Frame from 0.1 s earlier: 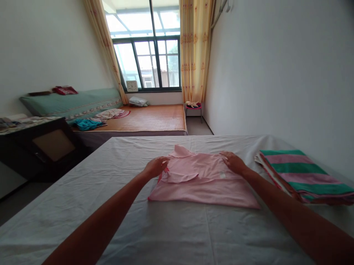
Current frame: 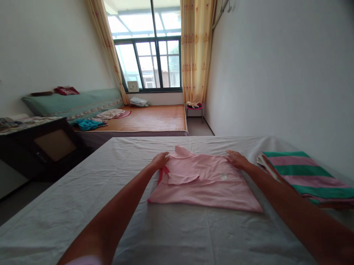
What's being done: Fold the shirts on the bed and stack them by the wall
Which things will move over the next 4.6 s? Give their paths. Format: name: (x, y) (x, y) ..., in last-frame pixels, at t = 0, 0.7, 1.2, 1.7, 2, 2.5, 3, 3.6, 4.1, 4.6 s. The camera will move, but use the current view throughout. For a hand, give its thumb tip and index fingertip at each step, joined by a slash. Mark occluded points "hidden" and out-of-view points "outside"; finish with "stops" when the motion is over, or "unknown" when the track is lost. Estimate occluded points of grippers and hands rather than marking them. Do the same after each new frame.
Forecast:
light pink shirt: (203, 180) (203, 185) (203, 187) (199, 189) (199, 190) (199, 189) (206, 186) (201, 187) (206, 187) (203, 187)
left hand: (169, 158)/(171, 155) (166, 168)/(167, 170) (172, 167)/(169, 173) (169, 177)/(170, 178) (166, 186)/(171, 185) (168, 176)/(168, 176) (189, 184)/(191, 173) (191, 186)/(191, 175) (181, 179)/(181, 172) (185, 179)/(190, 180)
right hand: (226, 158)/(224, 154) (239, 174)/(234, 176) (218, 168)/(214, 166) (199, 179)/(190, 170) (194, 190)/(191, 189) (196, 175)/(197, 175) (192, 185)/(186, 178) (213, 180)/(214, 170) (239, 176)/(244, 172) (234, 174)/(234, 172)

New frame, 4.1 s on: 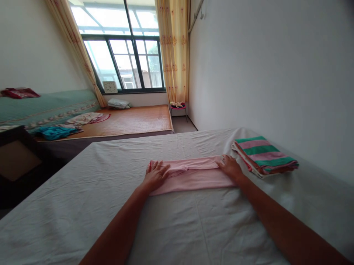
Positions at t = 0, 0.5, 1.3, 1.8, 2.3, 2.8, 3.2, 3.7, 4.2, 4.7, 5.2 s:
light pink shirt: (192, 175) (186, 176) (152, 186) (166, 180) (163, 180) (251, 127) (268, 149) (262, 149) (262, 150) (205, 145) (57, 237)
green and pink striped shirt: (264, 153) (264, 153) (264, 153) (264, 153) (264, 153) (264, 153) (264, 153) (264, 153) (240, 138) (213, 122) (80, 203)
coral BISON T-shirt: hidden hidden hidden hidden hidden hidden hidden hidden hidden (228, 163) (82, 191)
left hand: (169, 171)/(169, 166) (172, 169)/(177, 171) (156, 159)/(161, 159) (160, 169)/(160, 163) (155, 163)/(159, 161) (154, 161)/(156, 159) (156, 163)/(157, 161) (160, 166)/(160, 163) (160, 166)/(160, 163) (161, 159)/(163, 155) (93, 200)/(97, 196)
right hand: (218, 161)/(221, 158) (213, 160)/(213, 158) (164, 167)/(161, 165) (179, 167)/(183, 159) (173, 170)/(173, 170) (261, 129)/(259, 129) (296, 153)/(300, 147) (271, 150)/(268, 150) (271, 151)/(274, 156) (211, 135)/(207, 133) (126, 181)/(130, 178)

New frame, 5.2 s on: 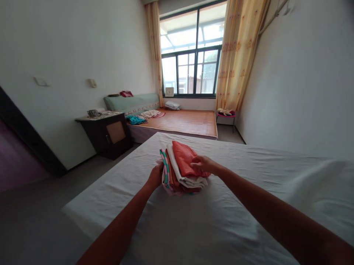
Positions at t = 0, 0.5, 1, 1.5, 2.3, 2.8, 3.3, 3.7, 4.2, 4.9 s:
light pink shirt: (165, 181) (153, 140) (138, 171) (134, 173) stops
green and pink striped shirt: (165, 168) (172, 170) (172, 170) (149, 178) (147, 182) (147, 182) (147, 182) (157, 182) (148, 140) (150, 127)
coral BISON T-shirt: (187, 159) (187, 139) (194, 163) stops
white shirt: (178, 169) (183, 166) (183, 166) (183, 156) (188, 153) (188, 142) (185, 137) (171, 165) stops
rust orange shirt: (171, 174) (156, 174) (156, 174) (156, 174) (159, 170) (159, 158) (137, 139) (139, 164) (132, 169) (142, 167)
left hand: (169, 170)/(170, 168) (145, 132)/(146, 132) (141, 158)/(138, 162) (153, 169)/(155, 171) (170, 147)/(170, 149) (148, 107)/(150, 111) (137, 120)/(138, 121) (130, 153)/(130, 154) (130, 157)/(130, 159) (141, 151)/(143, 152)
right hand: (191, 166)/(193, 165) (201, 121)/(199, 123) (185, 162)/(182, 158) (190, 140)/(190, 141) (201, 136)/(201, 137) (194, 114)/(195, 114) (195, 108)/(194, 108) (166, 182)/(165, 180) (173, 113)/(170, 116) (188, 99)/(188, 101)

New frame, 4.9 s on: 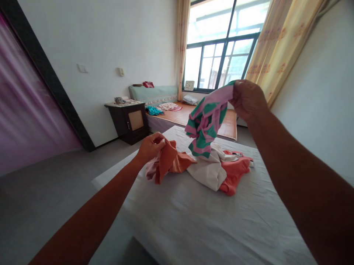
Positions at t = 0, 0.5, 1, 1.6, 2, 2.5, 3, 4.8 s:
green and pink striped shirt: (207, 121) (198, 190) (198, 190) (198, 190) (198, 190) (198, 190) (195, 197) (174, 183)
coral BISON T-shirt: (235, 172) (235, 172) (235, 172) (229, 166) (214, 116) (216, 149) (216, 149) (226, 164)
white shirt: (209, 171) (205, 149) (206, 130) (196, 158) (196, 158) (186, 152) (199, 140) (197, 148)
rust orange shirt: (170, 160) (165, 162) (169, 139) (168, 168) (171, 171) (172, 157) stops
left hand: (165, 143)/(166, 144) (157, 166)/(160, 161) (165, 124)/(167, 125) (166, 149)/(168, 147) (174, 149)/(179, 147) (184, 173)/(187, 174) (184, 191)/(186, 187) (172, 175)/(172, 158)
right hand: (224, 93)/(224, 95) (220, 162)/(220, 161) (216, 104)/(216, 105) (219, 154)/(225, 155) (223, 90)/(227, 98) (195, 156)/(193, 153) (204, 110)/(204, 111) (219, 162)/(217, 156)

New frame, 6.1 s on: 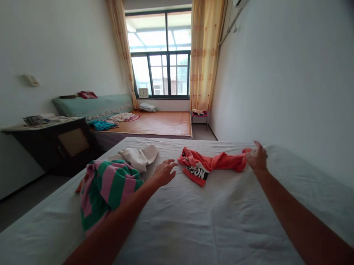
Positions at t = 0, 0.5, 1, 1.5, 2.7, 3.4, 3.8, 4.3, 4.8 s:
coral BISON T-shirt: (211, 163) (213, 160) (198, 161) (200, 165) (210, 169) (206, 196) (216, 131) (212, 174) (205, 176)
left hand: (176, 172)/(180, 165) (189, 166)/(190, 165) (165, 147)/(161, 141) (178, 163)/(172, 151) (190, 183)/(195, 174) (169, 190)/(172, 185) (170, 114)/(167, 113) (167, 182)/(170, 177) (176, 170)/(176, 164)
right hand: (245, 150)/(248, 143) (238, 164)/(236, 160) (229, 164)/(231, 156) (230, 166)/(230, 165) (254, 177)/(252, 166) (267, 184)/(263, 181) (274, 120)/(280, 115) (271, 185)/(265, 180) (227, 182)/(221, 173)

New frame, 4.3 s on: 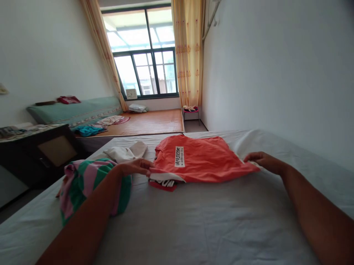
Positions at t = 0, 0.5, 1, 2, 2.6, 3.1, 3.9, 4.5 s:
coral BISON T-shirt: (196, 160) (192, 164) (195, 165) (195, 165) (191, 166) (190, 161) (196, 161) (192, 165)
left hand: (149, 171)/(154, 167) (163, 162)/(164, 157) (160, 162)/(161, 156) (163, 159)/(160, 150) (176, 176)/(181, 168) (163, 186)/(168, 182) (166, 172)/(169, 171) (166, 179)/(167, 181)
right hand: (251, 162)/(246, 159) (213, 166)/(207, 159) (215, 149)/(215, 144) (215, 142)/(214, 138) (191, 151)/(189, 146) (185, 183)/(180, 177) (177, 178)/(172, 175) (194, 169)/(195, 171)

